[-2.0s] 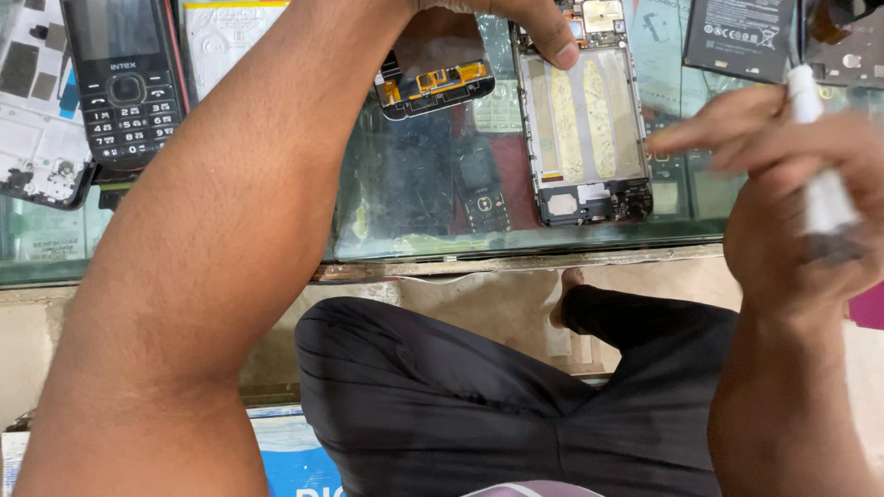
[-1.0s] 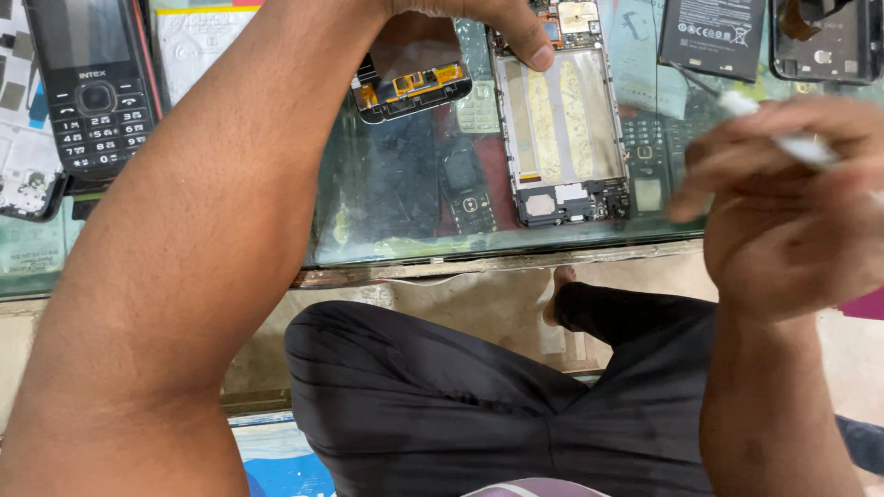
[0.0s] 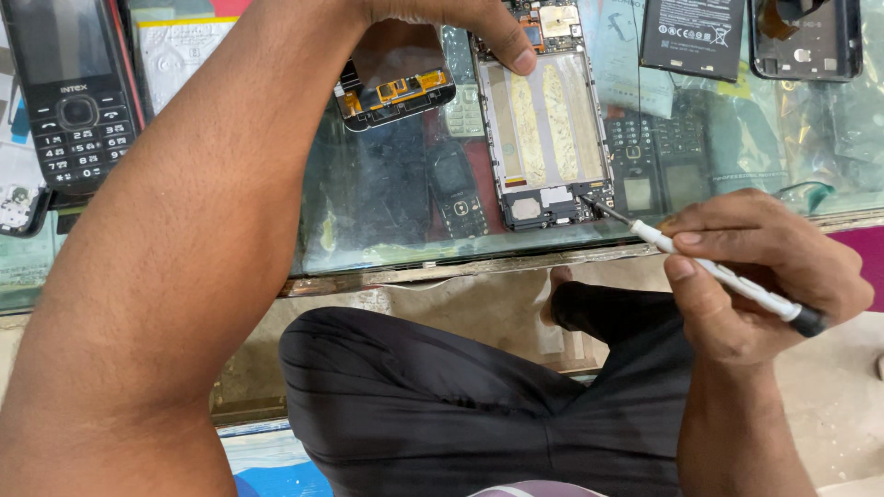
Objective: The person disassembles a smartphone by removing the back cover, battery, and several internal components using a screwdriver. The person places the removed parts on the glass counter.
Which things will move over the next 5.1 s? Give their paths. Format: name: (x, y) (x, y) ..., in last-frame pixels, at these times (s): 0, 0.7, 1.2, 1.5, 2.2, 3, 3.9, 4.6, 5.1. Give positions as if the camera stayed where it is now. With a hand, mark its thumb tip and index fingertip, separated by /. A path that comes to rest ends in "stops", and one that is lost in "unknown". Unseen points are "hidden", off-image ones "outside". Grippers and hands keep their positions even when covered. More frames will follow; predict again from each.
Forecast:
white precision screwdriver with black cap: (718, 272) (631, 300) (650, 311) (645, 318) (626, 320) (651, 318) (751, 200) (757, 162) (808, 170)
small black speaker module: (539, 206) (539, 206) (539, 206) (539, 206) (539, 206) (551, 209) (646, 168) (674, 144) (680, 147)
left hand: (539, 79)/(496, 47) (516, 77)/(480, 54) (518, 77)/(473, 58) (520, 80)/(477, 57) (523, 79)/(509, 48) (524, 86)/(521, 48) (540, 86)/(515, 51) (527, 84)/(484, 47) (509, 66)/(461, 48)
right hand: (675, 240)/(697, 234) (612, 268)/(630, 275) (637, 293)/(649, 280) (630, 294)/(642, 286) (600, 263)/(602, 263) (621, 275)/(616, 251) (647, 189)/(698, 169) (670, 162)/(709, 133) (879, 148)/(823, 123)

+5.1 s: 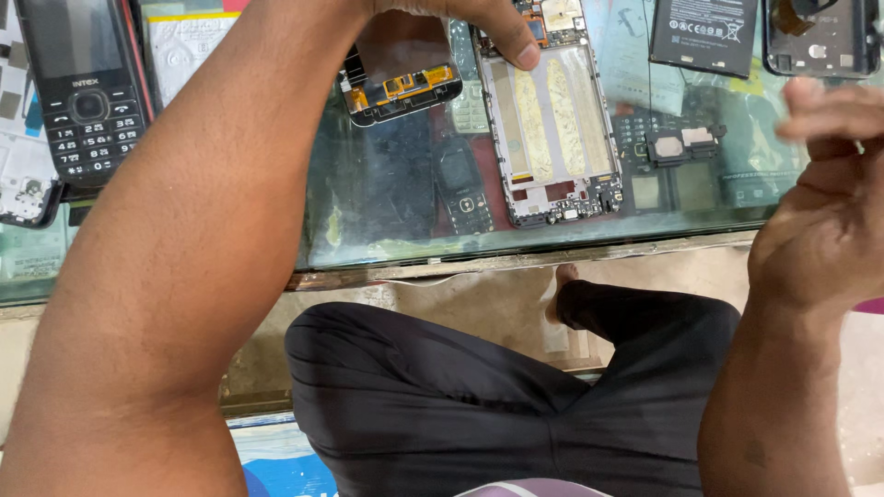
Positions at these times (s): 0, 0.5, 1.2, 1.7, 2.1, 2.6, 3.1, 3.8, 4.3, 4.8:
white precision screwdriver with black cap: (811, 171) (862, 179) (776, 161) (775, 153) (777, 158) (875, 105) (778, 107) (713, 104) (709, 108) (743, 101)
small black speaker module: (684, 144) (684, 144) (698, 133) (721, 125) (716, 131) (730, 126) hidden hidden hidden hidden
opened smartphone chassis: (547, 106) (539, 107) (535, 102) (535, 102) (533, 109) (541, 99) stops
left hand: (512, 69)/(465, 52) (517, 71)/(459, 63) (512, 73)/(458, 61) (509, 68)/(457, 41) (539, 49)/outside (517, 60)/(467, 33) (540, 60)/(513, 29) (524, 77)/(519, 62) (525, 75)/(514, 60) (527, 73)/(525, 54)
right hand: (881, 148)/(825, 124) (794, 160)/(818, 128) (704, 149)/(727, 127) (736, 154)/(733, 133) (737, 157)/(737, 133) (844, 135)/(827, 89) (707, 113)/(688, 127) (640, 149)/(652, 132) (656, 161)/(838, 30) (662, 140)/(671, 125)

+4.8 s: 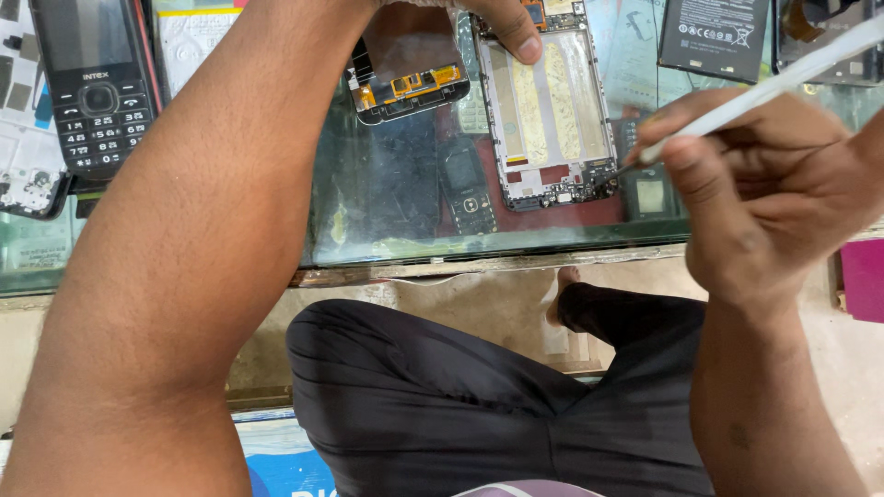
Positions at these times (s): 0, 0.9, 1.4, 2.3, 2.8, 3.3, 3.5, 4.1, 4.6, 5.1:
white precision screwdriver with black cap: (753, 98) (711, 128) (699, 132) (713, 134) (698, 135) (709, 124) (706, 121) (711, 115) (716, 104) (730, 101)
left hand: (534, 68)/(532, 50) (525, 70)/(513, 54) (537, 77)/(520, 54) (536, 73)/(531, 55) (531, 75)/(520, 57) (546, 80)/(538, 57) (535, 76)/(524, 57) (539, 75)/(535, 54) (537, 73)/(529, 52) (536, 70)/(525, 50)
right hand: (670, 137)/(679, 122) (637, 176)/(860, 50) (622, 178)/(861, 51) (643, 178)/(852, 64) (625, 185)/(860, 41) (646, 170)/(883, 22) (638, 178)/(883, 18) (638, 181)/(869, 16) (657, 149)/outside (660, 143)/(760, 61)

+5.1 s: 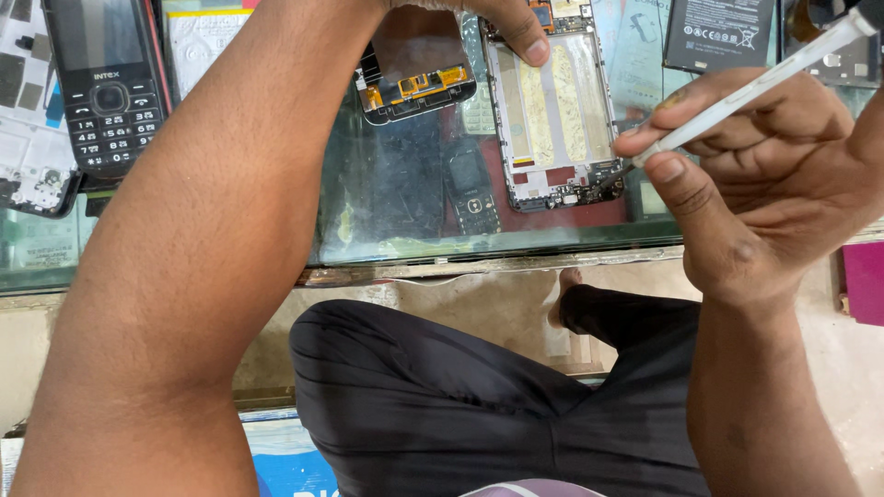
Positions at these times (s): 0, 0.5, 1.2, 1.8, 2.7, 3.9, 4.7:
white precision screwdriver with black cap: (739, 99) outside outside outside hidden (722, 115) (712, 119)
opened smartphone chassis: (551, 91) (568, 83) (551, 85) (546, 83) (567, 83) (559, 79) (555, 80)
left hand: (542, 68)/(531, 48) (558, 55)/(507, 37) (530, 64)/outside (530, 63)/outside (550, 51)/outside (549, 57)/(499, 42) (546, 61)/(533, 27)
right hand: (668, 142)/(769, 60) (873, 69)/outside outside outside outside (641, 144)/(782, 69) (637, 157)/(777, 70)

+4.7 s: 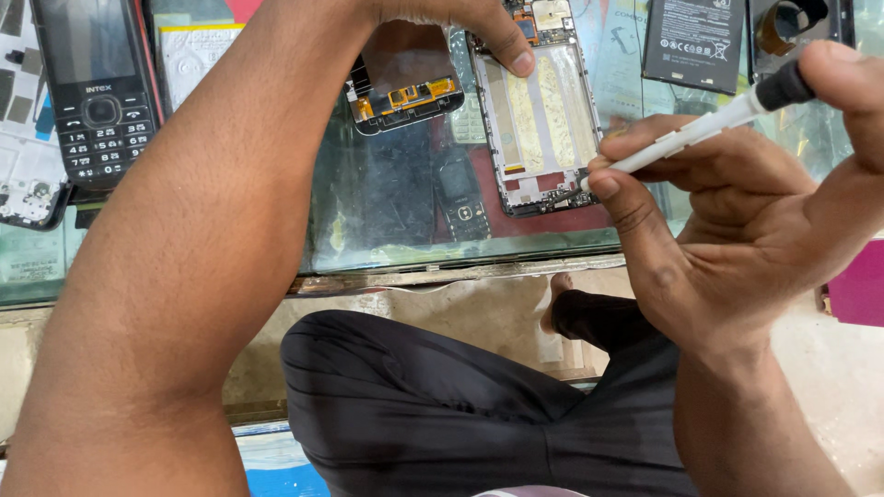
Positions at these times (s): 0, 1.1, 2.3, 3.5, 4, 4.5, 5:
white precision screwdriver with black cap: (680, 139) (658, 144) (672, 141) (657, 136) (661, 147) (685, 138) (646, 152)
left hand: (524, 80)/(511, 48) (522, 83)/(503, 55) (529, 82)/(512, 61) (538, 78)/(506, 55) (547, 83)/(509, 59) (531, 78)/(495, 52) (537, 84)/(500, 60)
right hand: (612, 174)/(736, 94) (634, 184)/(782, 63) (636, 183)/(800, 46) (600, 177)/(775, 42) (612, 171)/(751, 60) (610, 175)/(723, 66) (593, 188)/(751, 68)

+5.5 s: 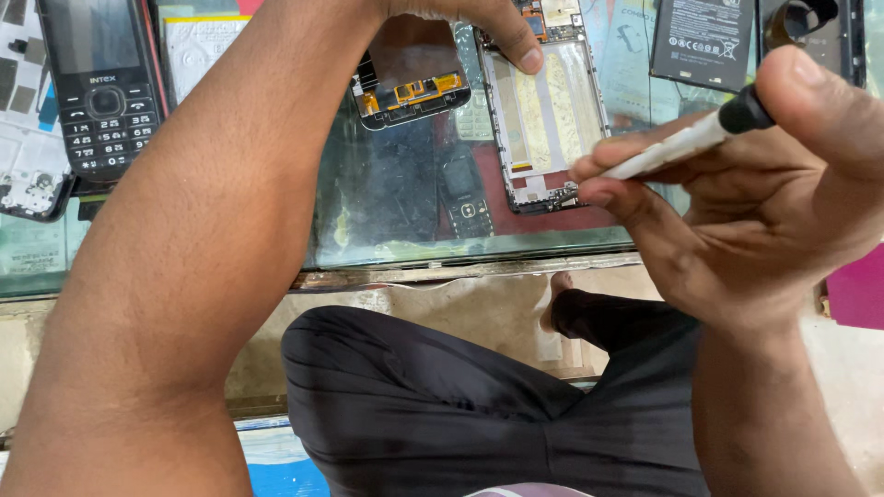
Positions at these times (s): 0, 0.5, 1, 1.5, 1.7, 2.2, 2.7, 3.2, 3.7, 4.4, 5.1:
white precision screwdriver with black cap: (668, 149) (671, 141) (694, 136) (702, 120) (698, 121) (729, 114) outside outside outside (819, 244) (688, 297)
left hand: (534, 76)/(502, 55) (530, 73)/(494, 50) (532, 79)/(515, 53) (542, 79)/(511, 56) (536, 72)/(496, 51) (539, 76)/(495, 54) (530, 70)/(515, 28) (514, 73)/outside (533, 70)/(504, 44) (527, 81)/(500, 47) unknown
right hand: (619, 181)/(801, 60) (623, 165)/(805, 36) (617, 180)/(862, 55) (638, 140)/(823, 39) (633, 143)/(791, 47) (648, 133)/(683, 104) (883, 106)/outside outside outside (800, 227)/(815, 212) (649, 249)/(672, 251)

